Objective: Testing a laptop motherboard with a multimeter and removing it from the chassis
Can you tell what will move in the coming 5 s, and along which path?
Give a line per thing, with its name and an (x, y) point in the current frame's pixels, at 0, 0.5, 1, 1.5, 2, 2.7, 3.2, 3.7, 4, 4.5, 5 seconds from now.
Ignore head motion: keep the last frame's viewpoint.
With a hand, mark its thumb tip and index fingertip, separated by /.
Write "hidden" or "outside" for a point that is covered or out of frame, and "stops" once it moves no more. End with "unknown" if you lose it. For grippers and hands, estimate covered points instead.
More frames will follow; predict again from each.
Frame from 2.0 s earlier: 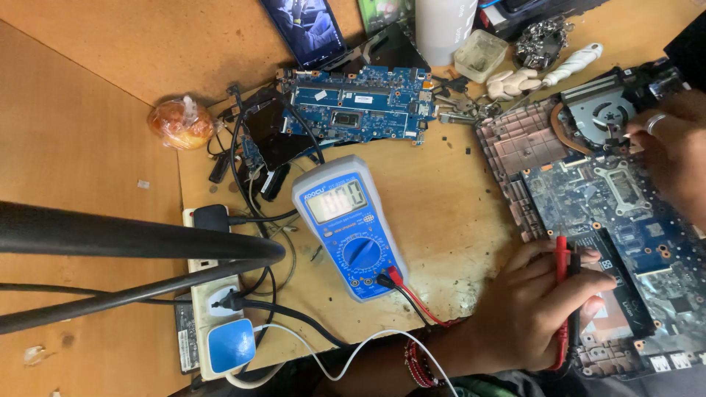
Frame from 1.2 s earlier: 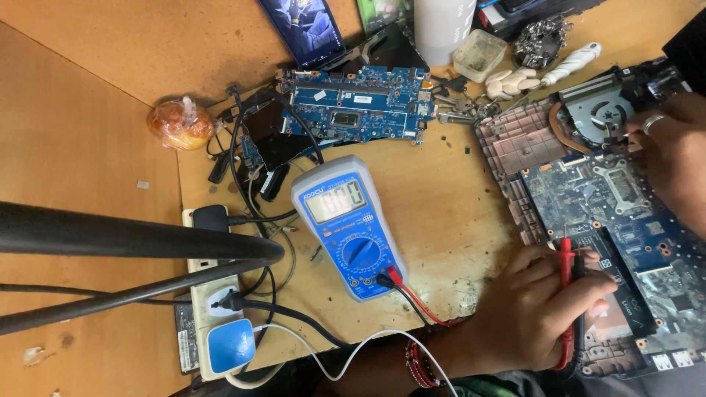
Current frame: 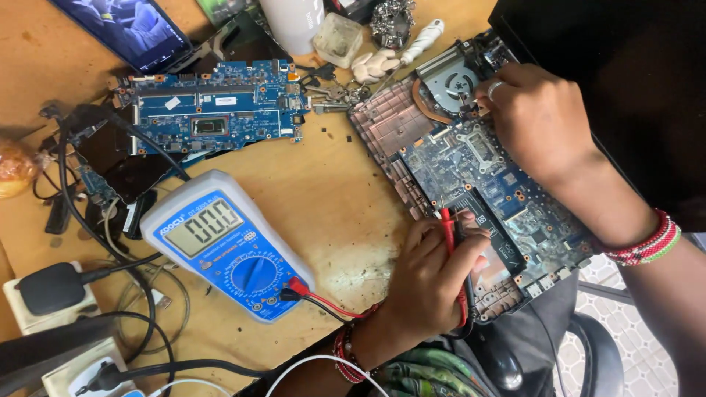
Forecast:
red multimeter probe: (449, 234) (447, 232) (452, 229) (454, 231) (459, 233) (462, 235) (464, 236) (463, 235) (427, 233) (427, 215) (428, 214)
black multimeter probe: (460, 241) (459, 240) (463, 237) (465, 238) (470, 239) (473, 240) (475, 241) (474, 240) (440, 236) (439, 218) (441, 217)
translucent plastic insulating film: (455, 161) (455, 161) (455, 161) (455, 161) (455, 161) (446, 169) (448, 171) (453, 164) (453, 164) (463, 174) (469, 180)
left hand: (475, 259)/(488, 240) (476, 255)/(487, 240) (481, 250)/(490, 234) (483, 251)/(491, 238) (488, 254)/(493, 242) (492, 257)/(494, 244) (493, 257)/(496, 242) (495, 258)/(495, 244) (469, 251)/(474, 238) (466, 238)/(473, 227) (468, 237)/(473, 229)
right hand: (484, 93)/(486, 93) (483, 91)/(491, 91) (484, 92)/(484, 91) (502, 100)/(471, 86) (466, 119)/(454, 101) (431, 144)/(427, 136) (443, 137)/(446, 139) (468, 138)/(465, 146) (470, 141)/(466, 145) (461, 170)/(439, 144) (467, 176)/(453, 171)

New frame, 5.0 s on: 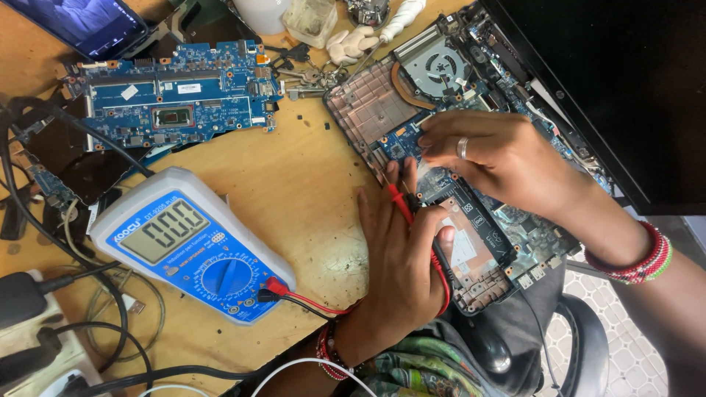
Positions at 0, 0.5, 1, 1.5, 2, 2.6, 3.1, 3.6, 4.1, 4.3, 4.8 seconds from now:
red multimeter probe: (402, 206) (405, 206) (405, 205) (431, 210) (446, 214) (448, 214) (449, 213) (448, 209) (439, 213) stops
black multimeter probe: (415, 210) (418, 211) (417, 209) (446, 219) (458, 223) (458, 222) (460, 222) (460, 217) (451, 219) (460, 222) (533, 183)
translucent plastic insulating film: (441, 170) (475, 144) (475, 145) (475, 137) (474, 131) (478, 127) stops
left hand: (442, 230)/(448, 221) (448, 228)/(446, 229) (447, 232)/(448, 227) (465, 239)/(461, 239) (481, 246)/(471, 239) (479, 244)/(472, 237) (477, 244)/(475, 231) (478, 246)/(485, 197) (456, 247)/(464, 214) (459, 254)/(473, 210) (461, 246)/(467, 190)
right hand: (440, 165)/(426, 160) (474, 126)/(468, 131) (505, 113)/(477, 127) (477, 128)/(482, 118) (496, 131)/(471, 139) (491, 135)/(479, 129) (484, 158)/(466, 172) (475, 224)/(478, 241) (475, 255)/(460, 253) (477, 269)/(471, 250) (536, 218)/(533, 196)

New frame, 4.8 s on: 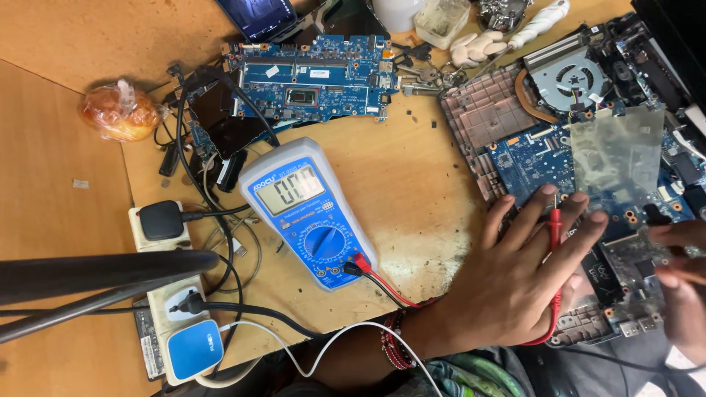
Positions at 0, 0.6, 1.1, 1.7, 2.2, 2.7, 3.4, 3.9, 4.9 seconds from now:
black multimeter probe: (664, 229) (622, 196) (659, 206) (652, 203) (650, 203) stops
left hand: (576, 277)/(600, 219) (588, 287)/(604, 238) (603, 284)/(613, 234) (604, 281)/(611, 237) (601, 282)/(611, 239) (602, 284)/(609, 239) stops
right hand: (660, 270)/(659, 244) (609, 197)/(617, 180) (643, 200)/(650, 198) (633, 192)/(638, 193) (629, 195)/(633, 196) (629, 191)/(632, 195) (625, 193)/(633, 195) (627, 190)/(630, 194) (628, 191)/(638, 191)

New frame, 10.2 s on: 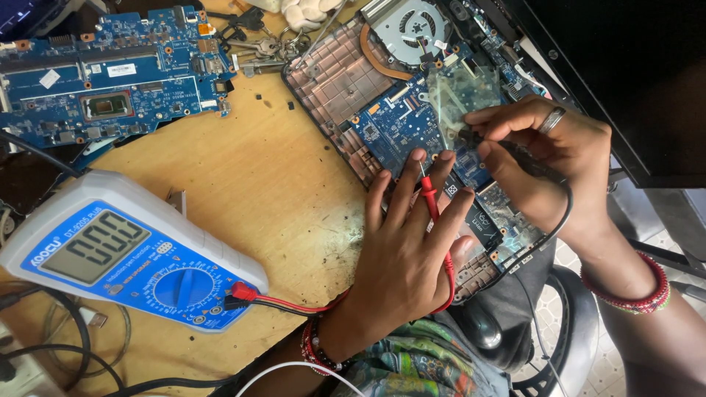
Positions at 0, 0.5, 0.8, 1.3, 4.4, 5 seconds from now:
black multimeter probe: (493, 146) (493, 145) (489, 147) (508, 138) hidden (514, 94)
translucent plastic insulating film: (461, 100) (463, 100) (463, 101) (478, 101) hidden (480, 96)
left hand: (472, 236)/(470, 194) (472, 237)/(469, 193) (469, 236)/(469, 194) (462, 241)/(461, 196) (454, 238)/(461, 200) (455, 238)/(459, 198)
right hand: (479, 142)/(486, 140) (478, 142)/(484, 141) (475, 140)/(481, 144) (501, 142)/(509, 138) unknown

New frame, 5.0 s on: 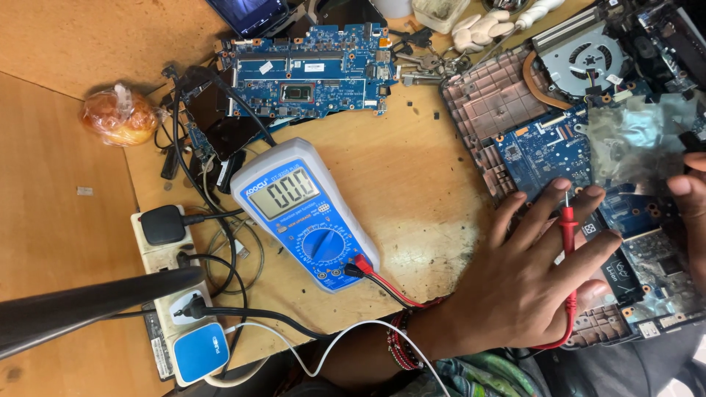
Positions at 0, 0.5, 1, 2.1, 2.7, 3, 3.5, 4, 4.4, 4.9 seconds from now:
red multimeter probe: (568, 234) (567, 233) (572, 235) (552, 249) (562, 236) (562, 236) (554, 236) (543, 237) (541, 238) (546, 236)
black multimeter probe: (695, 146) outside outside (663, 191) (649, 203) (642, 198) (626, 197) (616, 196) (600, 207) (616, 210)
translucent plastic insulating film: (642, 141) (638, 141) (637, 145) (571, 155) stops
left hand: (597, 278)/(612, 239) (599, 282)/(618, 238) (612, 283)/(620, 238) (608, 281)/(611, 244) (614, 282)/(609, 245) (613, 282)/(610, 243) (599, 283)/(599, 241) (583, 280)/(590, 238) (587, 281)/(595, 229) (601, 275)/(595, 234)
right hand: (684, 180)/(686, 162) (691, 172)/(694, 163) (700, 166)/(705, 159) (645, 190)/(660, 187) (628, 199)/(633, 197) (620, 200)/(628, 193) (609, 199)/(618, 192) (598, 203)/(604, 190) (587, 220)/(576, 188) (589, 218)/(595, 195)

